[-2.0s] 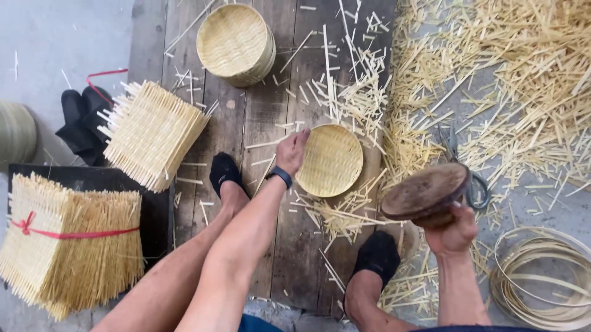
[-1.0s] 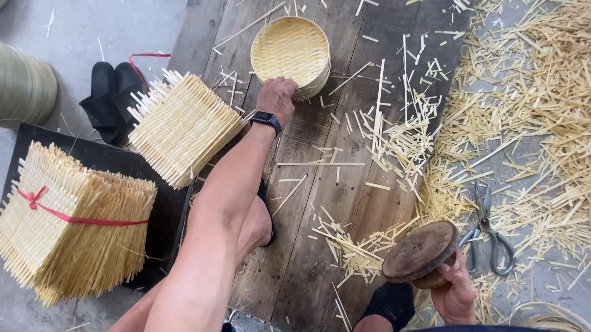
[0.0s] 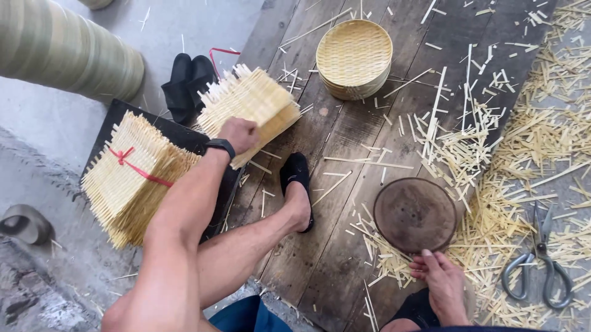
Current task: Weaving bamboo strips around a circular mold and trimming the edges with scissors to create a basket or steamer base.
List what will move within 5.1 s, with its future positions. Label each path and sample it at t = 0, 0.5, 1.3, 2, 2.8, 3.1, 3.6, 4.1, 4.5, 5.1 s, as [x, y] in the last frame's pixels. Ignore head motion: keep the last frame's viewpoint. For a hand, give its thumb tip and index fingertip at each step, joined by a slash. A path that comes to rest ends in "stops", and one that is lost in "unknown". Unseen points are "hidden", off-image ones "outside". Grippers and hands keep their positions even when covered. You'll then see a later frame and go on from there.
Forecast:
woven bamboo mat: [246, 109] [252, 111] [220, 68] [408, 211] [410, 208] [409, 199] [396, 199] [423, 203] stops
thin bamboo ring: hidden hidden hidden hidden hidden hidden hidden outside [501, 309] [468, 301]
left hand: [261, 136]/[256, 135] [264, 144]/[259, 130] [204, 97]/[199, 95] [374, 202]/[363, 173] [383, 210]/[359, 191] [385, 230]/[382, 229] [381, 234]/[379, 238] [534, 282]/[563, 259] [486, 241]/[485, 242] [479, 201]/[470, 239]
right hand: [428, 253]/[421, 254] [420, 257]/[413, 259] [459, 250]/[449, 246] [431, 234]/[437, 227] [437, 228]/[444, 226] [438, 226]/[445, 222] outside outside [530, 277]/[553, 275] [488, 247]/[496, 243]

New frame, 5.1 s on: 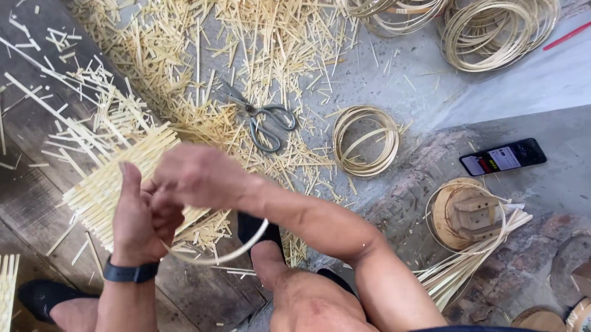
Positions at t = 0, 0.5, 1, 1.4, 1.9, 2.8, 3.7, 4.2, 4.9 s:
woven bamboo mat: [125, 186] [125, 186] [125, 186] [125, 186] [125, 186] [125, 186] [147, 191] [132, 195] [138, 200]
thin bamboo ring: [212, 221] [167, 207] [128, 194] [146, 194] [147, 187] [146, 193] [158, 190] [147, 191] [155, 199]
left hand: [110, 168]/[153, 193] [85, 190]/[93, 215] [31, 217]/[47, 205] [105, 217]/[95, 210] [112, 213]/[104, 213] [111, 221]/[103, 221] [114, 162]/[114, 157] [107, 165]/[106, 159] [111, 171]/[114, 167]
right hand: [159, 188]/[164, 175] [193, 148]/[212, 163] [169, 158]/[169, 148] [174, 165]/[176, 158] [179, 151]/[180, 152] [179, 162]/[179, 162] [174, 217]/[178, 205] [171, 225]/[179, 236] [175, 221]/[187, 226]

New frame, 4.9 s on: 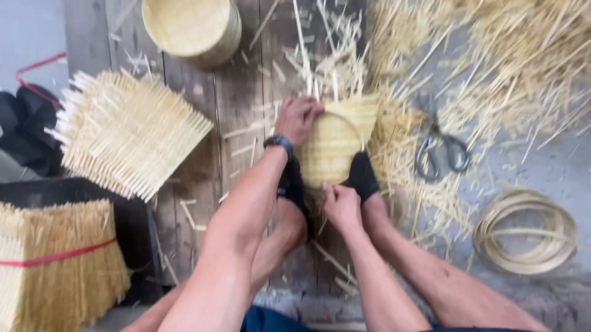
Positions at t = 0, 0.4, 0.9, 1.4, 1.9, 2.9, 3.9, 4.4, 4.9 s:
round dark wooden mold: hidden hidden hidden hidden [323, 123] [329, 144] [327, 136] [334, 151] [330, 148]
woven bamboo mat: [331, 145] [324, 150] [319, 163] [320, 156] [349, 124] [337, 109] [323, 102] [332, 117] [330, 111]
thin bamboo ring: [328, 149] [323, 150] [318, 163] [320, 157] hidden hidden hidden hidden hidden
large metal scissors: [436, 132] [436, 132] [436, 132] [436, 132] [436, 132] [422, 179] [392, 173] [379, 148] [380, 148]
left hand: [320, 105]/[321, 103] [321, 110]/[320, 111] [320, 116]/[314, 122] [307, 110]/[305, 118] [336, 153]/[333, 142] [328, 121]/[305, 93] [350, 152]/[316, 112] [347, 165]/[338, 120] [337, 176]/[346, 129]
right hand: [327, 177]/[331, 187] [334, 113]/[332, 113] [337, 120]/[340, 124] [341, 115]/[343, 121] [461, 166]/[465, 164] [402, 193]/[419, 196] [379, 190]/[403, 180] [385, 157]/[409, 149] [391, 157]/[404, 153]

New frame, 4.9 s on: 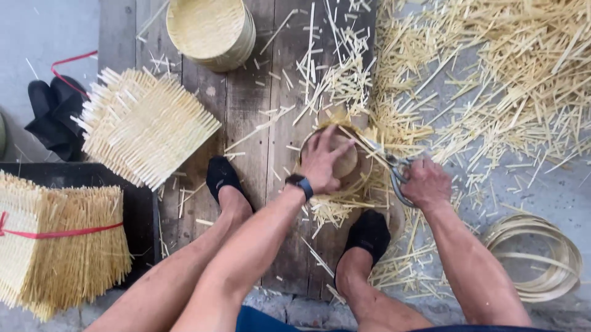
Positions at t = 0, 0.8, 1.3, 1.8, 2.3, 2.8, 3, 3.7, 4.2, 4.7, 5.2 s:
round dark wooden mold: [336, 158] [340, 156] [333, 162] [334, 160] [335, 151] [337, 158] [335, 157] [340, 157] [339, 160] [341, 162] [341, 174]
thin bamboo ring: hidden hidden [334, 161] [335, 159] [335, 151] [337, 157] [336, 156] [341, 156] [340, 159] [343, 161] [344, 171]
large metal scissors: [390, 161] [394, 160] [392, 162] [400, 158] [386, 153] [386, 152] [398, 156] [396, 155] [400, 164] [426, 158] [432, 152]
left hand: [342, 186]/[353, 140] [354, 180]/[346, 131] [345, 187]/[352, 140] [343, 185]/[354, 144] [348, 178]/[343, 135] [348, 183]/[347, 136] [349, 183]/[349, 139] [347, 186]/[352, 139] [351, 183]/[353, 139] [342, 181]/[355, 143] [359, 137]/[353, 135]
right hand: [402, 172]/[416, 169] [402, 176]/[420, 175] [406, 170]/[417, 169] [403, 171]/[423, 168] [390, 170]/[414, 161] [397, 166]/[418, 162] [409, 168]/[422, 168] [399, 170]/[419, 168] [404, 176]/[420, 178] [418, 178]/[439, 184] [372, 167]/[372, 168]

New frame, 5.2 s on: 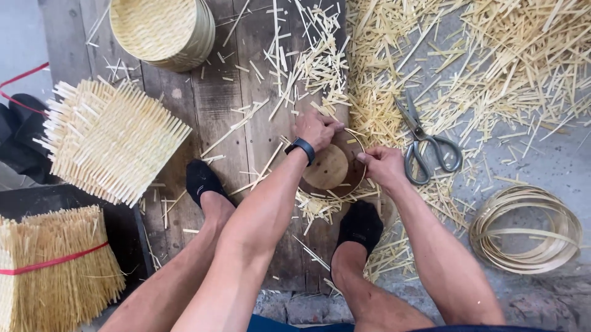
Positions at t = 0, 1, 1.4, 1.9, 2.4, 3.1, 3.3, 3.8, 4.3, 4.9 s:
round dark wooden mold: [329, 165] [330, 148] [326, 153] [337, 166] [389, 168] [404, 169] [395, 170] [312, 144] [313, 141] hidden
woven bamboo mat: hidden hidden hidden [314, 156] [302, 145] [159, 14] [165, 13] stops
thin bamboo ring: [331, 163] [329, 148] [325, 154] [316, 156] [302, 145] [159, 14] [165, 13] stops
woven bamboo mat: [131, 148] [131, 148] [131, 148] [131, 148] [131, 148] [131, 148] [131, 148] [131, 148] [118, 124] [316, 146]
left hand: [343, 125]/[337, 123] [306, 170]/[312, 169] [301, 170]/[304, 169] [282, 148]/[291, 154] [275, 170]/[280, 145] [177, 63]/[184, 56] [179, 60]/[185, 48] [269, 136]/[268, 126] [158, 150]/[158, 151] [278, 150]/[260, 138]
right hand: [359, 154]/[360, 155] [355, 178]/[352, 181] [351, 173]/[357, 167] [339, 179]/[361, 148] [400, 179]/[401, 156] [412, 180]/[427, 152] [402, 179]/[415, 150] [340, 145]/[333, 143] [351, 151]/[357, 149] [348, 149]/[350, 141]

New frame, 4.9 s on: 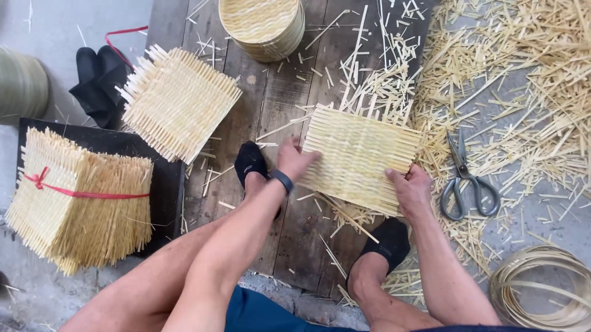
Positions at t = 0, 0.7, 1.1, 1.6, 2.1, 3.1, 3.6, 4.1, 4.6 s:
woven bamboo mat: [361, 160] [355, 156] [344, 155] [351, 161] stops
thin bamboo ring: hidden hidden hidden [549, 249] [447, 173] [393, 246] [381, 181] [374, 187] [370, 163]
left hand: [322, 155]/[307, 140] [337, 184]/[324, 189] [338, 191]/[339, 192] [406, 208]/[407, 207] [395, 150]/[407, 152] [391, 127]/[371, 176] [344, 123]/[348, 139] [337, 133]/[346, 152] [319, 122]/[334, 131]
right hand: [387, 171]/[391, 164] [383, 167]/[389, 162] [472, 199]/[482, 193] outside [454, 182]/[500, 160] [385, 181]/[387, 178] [452, 159]/[438, 178] [442, 164]/[422, 181] [419, 170]/[419, 158]

